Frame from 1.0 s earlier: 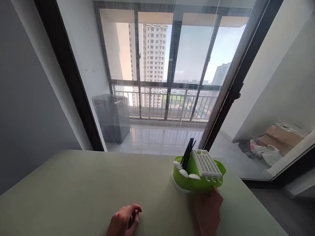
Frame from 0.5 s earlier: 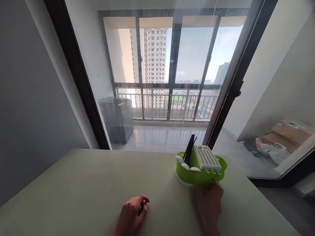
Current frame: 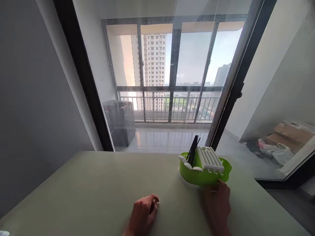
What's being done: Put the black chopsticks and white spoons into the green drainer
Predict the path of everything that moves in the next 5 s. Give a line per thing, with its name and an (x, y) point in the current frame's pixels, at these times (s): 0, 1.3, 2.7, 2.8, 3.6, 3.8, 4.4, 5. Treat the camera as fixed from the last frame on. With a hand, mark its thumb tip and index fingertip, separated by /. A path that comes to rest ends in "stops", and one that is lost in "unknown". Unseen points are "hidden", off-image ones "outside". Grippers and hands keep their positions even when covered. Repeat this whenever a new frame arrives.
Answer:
bunch of black chopsticks: (193, 150) (149, 177) (123, 162) (111, 164) outside outside outside outside
left hand: (156, 202)/(159, 205) (151, 174)/(151, 162) (108, 144)/(111, 147) (96, 154)/(97, 153) (94, 188)/(90, 195) (92, 193)/(89, 197) (91, 202)/(90, 204) (90, 202)/(88, 198)

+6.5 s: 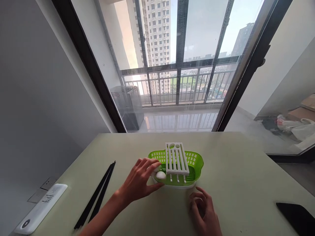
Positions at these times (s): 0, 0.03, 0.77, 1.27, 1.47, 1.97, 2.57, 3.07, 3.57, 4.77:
green drainer with white rack: (176, 167) (176, 167) (176, 167) (176, 167) (176, 167) (176, 167) (176, 167) (176, 167) (176, 164) (119, 149)
bunch of white spoons: (158, 174) (159, 174) (151, 160) (110, 174) (114, 188) (116, 192) stops
left hand: (163, 184)/(162, 166) (163, 182)/(163, 166) (151, 157)/(150, 157) (110, 156)/(105, 172) (116, 164)/(107, 177) (123, 168)/(117, 178) (126, 168)/(121, 175) (123, 158)/(120, 157) (189, 187)/(188, 163) (158, 225)/outside
right hand: (193, 200)/(196, 189) (193, 200)/(196, 189) (193, 200)/(193, 190) (192, 200)/(192, 193) (192, 201)/(192, 195) (191, 202)/(191, 197) (190, 203)/(189, 201) (190, 203)/(188, 201) (190, 204)/(189, 199) (191, 209)/(188, 205)

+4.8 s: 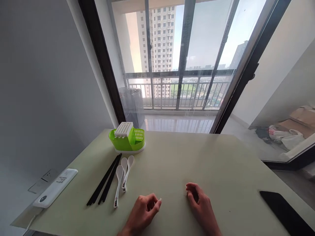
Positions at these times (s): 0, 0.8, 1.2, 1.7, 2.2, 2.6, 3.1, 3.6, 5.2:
left hand: (162, 200)/(157, 211) (160, 204)/(155, 215) (162, 204)/(157, 214) (162, 203)/(156, 213) (163, 205)/(158, 214) (146, 200)/(143, 209) (113, 176)/(104, 169) (118, 175)/(106, 167) (106, 175)/(108, 172)
right hand: (189, 191)/(187, 189) (193, 202)/(190, 200) (195, 206)/(191, 206) (194, 206)/(190, 206) (194, 206)/(191, 206) (195, 208)/(193, 207) stops

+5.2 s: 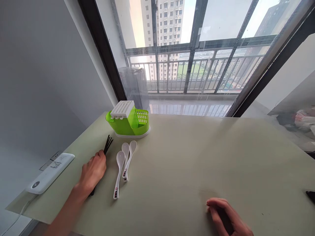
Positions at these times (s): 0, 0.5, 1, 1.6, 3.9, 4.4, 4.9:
bunch of black chopsticks: (99, 164) (111, 179) (173, 172) (177, 174) (181, 174) stops
bunch of white spoons: (123, 165) (123, 165) (123, 165) (123, 165) (123, 165) (128, 155) (168, 161)
left hand: (100, 162)/(104, 159) (119, 154)/(119, 164) (179, 156)/(175, 156) (176, 163)/(178, 149) (132, 161)/(119, 147) (125, 165)/(125, 158) (162, 177)/(165, 165)

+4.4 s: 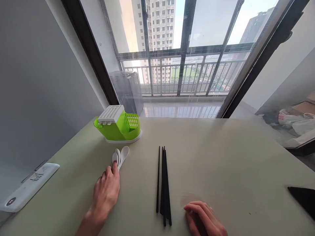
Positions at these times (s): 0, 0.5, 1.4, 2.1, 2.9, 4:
green drainer with white rack: (118, 126) (118, 126) (118, 126) (118, 126) (118, 126) (147, 124)
bunch of white spoons: (118, 163) (159, 167) (189, 165) (192, 162) (196, 161) (194, 191)
left hand: (114, 173)/(116, 166) (152, 184)/(156, 171) (176, 187)/(181, 166) (179, 182)/(188, 164) (199, 184)/(196, 168) (150, 109)/(149, 108)

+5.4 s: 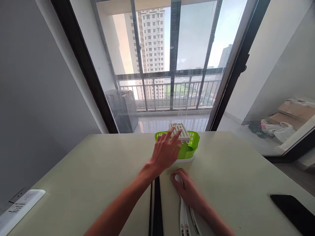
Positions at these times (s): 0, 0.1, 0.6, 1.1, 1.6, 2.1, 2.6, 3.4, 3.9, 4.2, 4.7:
bunch of white spoons: (186, 211) (186, 210) (184, 205) (182, 198) (180, 184) (180, 184) (180, 184) (180, 184) (180, 184) (180, 184) hidden
pair of black chopsticks: hidden hidden hidden hidden hidden hidden (159, 183) (156, 172) (141, 156) (139, 153) (137, 155)
left hand: (179, 142)/(181, 132) (167, 143)/(171, 135) (132, 157)/(136, 162) (135, 159)/(138, 165) (138, 161)/(139, 168) (139, 161)/(140, 169) (140, 162)/(141, 170) (142, 164)/(145, 171) (142, 166)/(147, 166) (141, 164)/(146, 165) (141, 165)/(145, 171)
right hand: (173, 178)/(171, 177) (173, 179)/(170, 177) (173, 179)/(170, 179) (174, 177)/(172, 177) (175, 171)/(173, 172) (159, 188)/(160, 188) (160, 188)/(159, 184) (155, 170)/(156, 173) (141, 154)/(141, 158) (135, 149)/(137, 156) (134, 147)/(136, 154)

